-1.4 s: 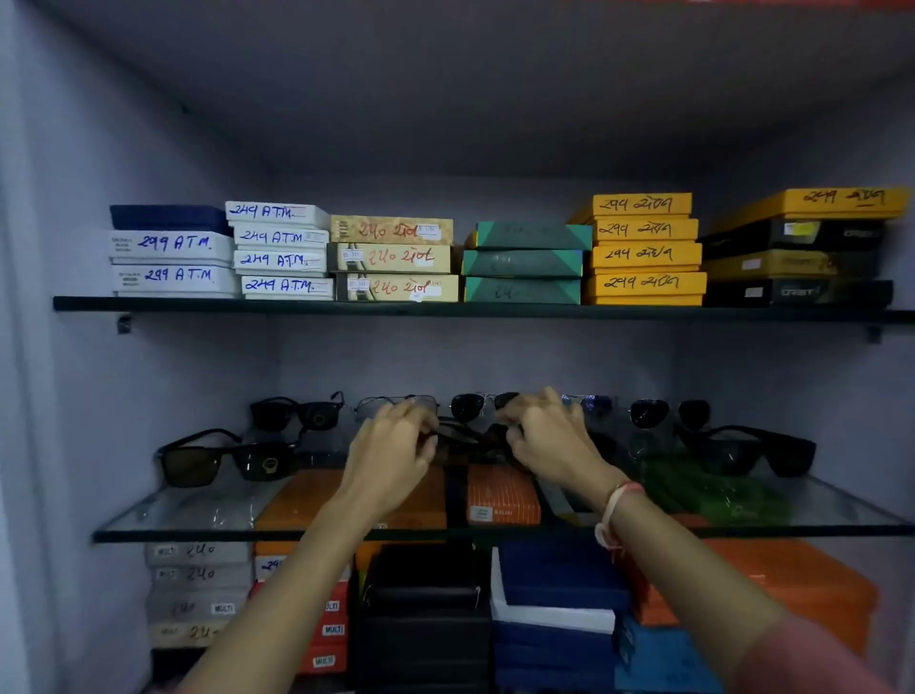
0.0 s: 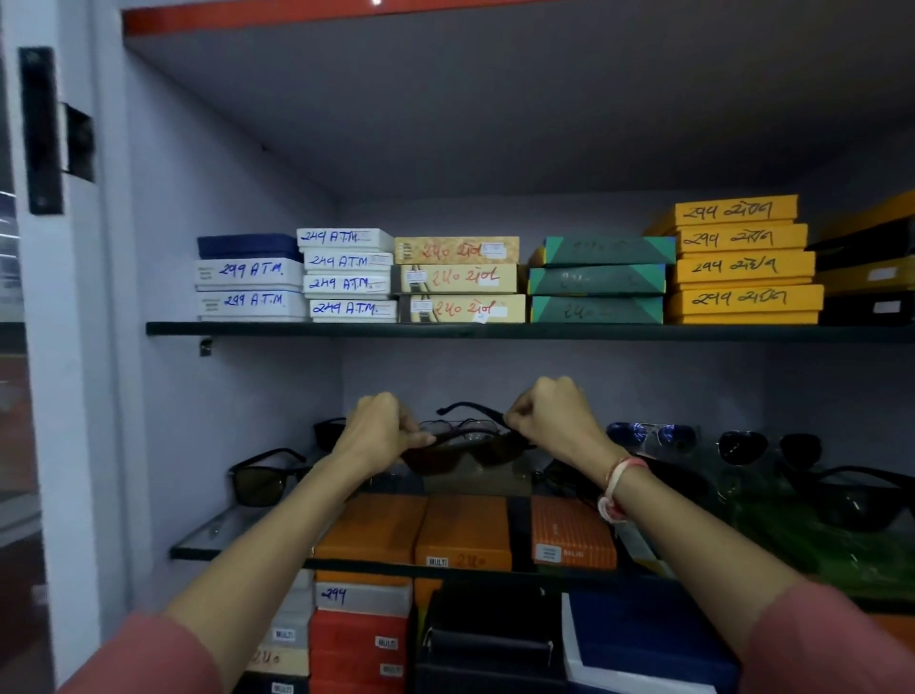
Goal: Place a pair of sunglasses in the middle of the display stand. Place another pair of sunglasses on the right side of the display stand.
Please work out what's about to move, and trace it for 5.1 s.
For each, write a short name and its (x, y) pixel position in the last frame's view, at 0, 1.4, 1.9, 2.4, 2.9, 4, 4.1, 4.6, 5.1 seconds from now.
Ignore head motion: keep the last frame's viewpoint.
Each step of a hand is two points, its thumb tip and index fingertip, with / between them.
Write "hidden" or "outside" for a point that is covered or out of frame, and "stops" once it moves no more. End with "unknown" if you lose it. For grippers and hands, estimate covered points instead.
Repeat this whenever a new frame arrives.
brown-lens sunglasses: (465, 451) (436, 483) stops
dark thin-frame sunglasses: (579, 479) (579, 479) (582, 478) (572, 450) (572, 457) (558, 482) stops
black thick-frame sunglasses: (662, 479) (662, 479) (662, 479) (662, 479) (662, 479) (662, 479) (650, 474) (662, 428) (651, 431)
left hand: (432, 438)/(419, 441) (409, 431)/(379, 450) (552, 435)/(541, 428) (567, 436)/(543, 442) (540, 429)/(525, 441) (531, 435)/(499, 448) (538, 434)/(508, 442) (592, 396)/(582, 391) (610, 429)/(593, 433)
right hand: (509, 410)/(510, 412) (506, 433)/(528, 461) (586, 490)/(606, 491) (613, 443)/(613, 435) (615, 428)/(619, 431) (646, 444)/(675, 449) (651, 468)/(685, 464) (686, 436)/(700, 426) (684, 428)/(682, 414)

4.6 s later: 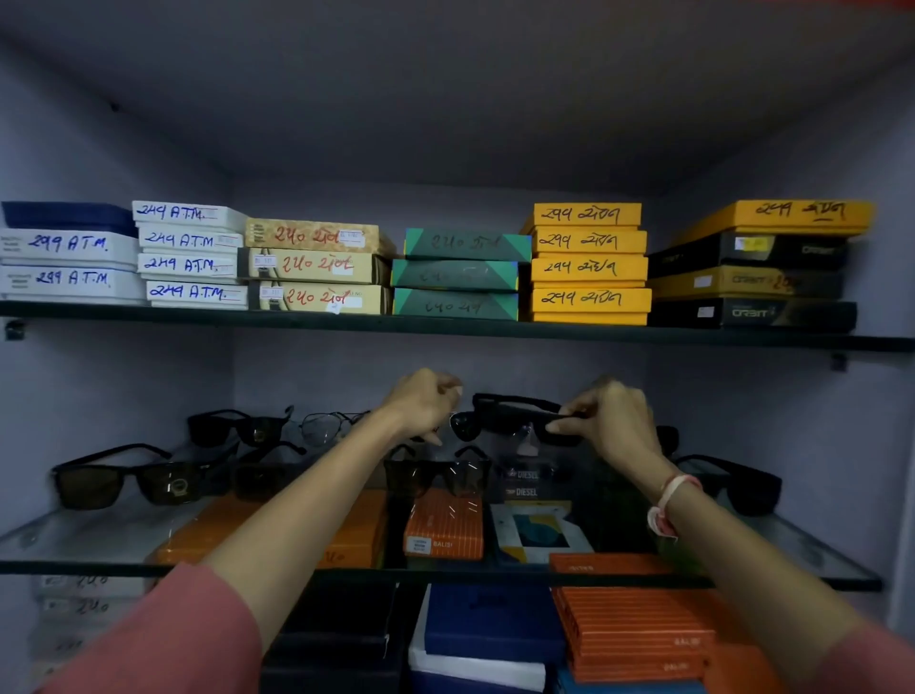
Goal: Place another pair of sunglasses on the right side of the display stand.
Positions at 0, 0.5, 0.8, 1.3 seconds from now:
black thick-frame sunglasses: (523, 421) (507, 424) (514, 427) (547, 440)
left hand: (462, 390)/(460, 385) (475, 422)/(459, 426) (480, 420)/(463, 419) (484, 411)/(476, 418)
right hand: (547, 429)/(563, 419) (539, 421)/(543, 408) (555, 406)/(570, 403) (596, 413)/(616, 425)

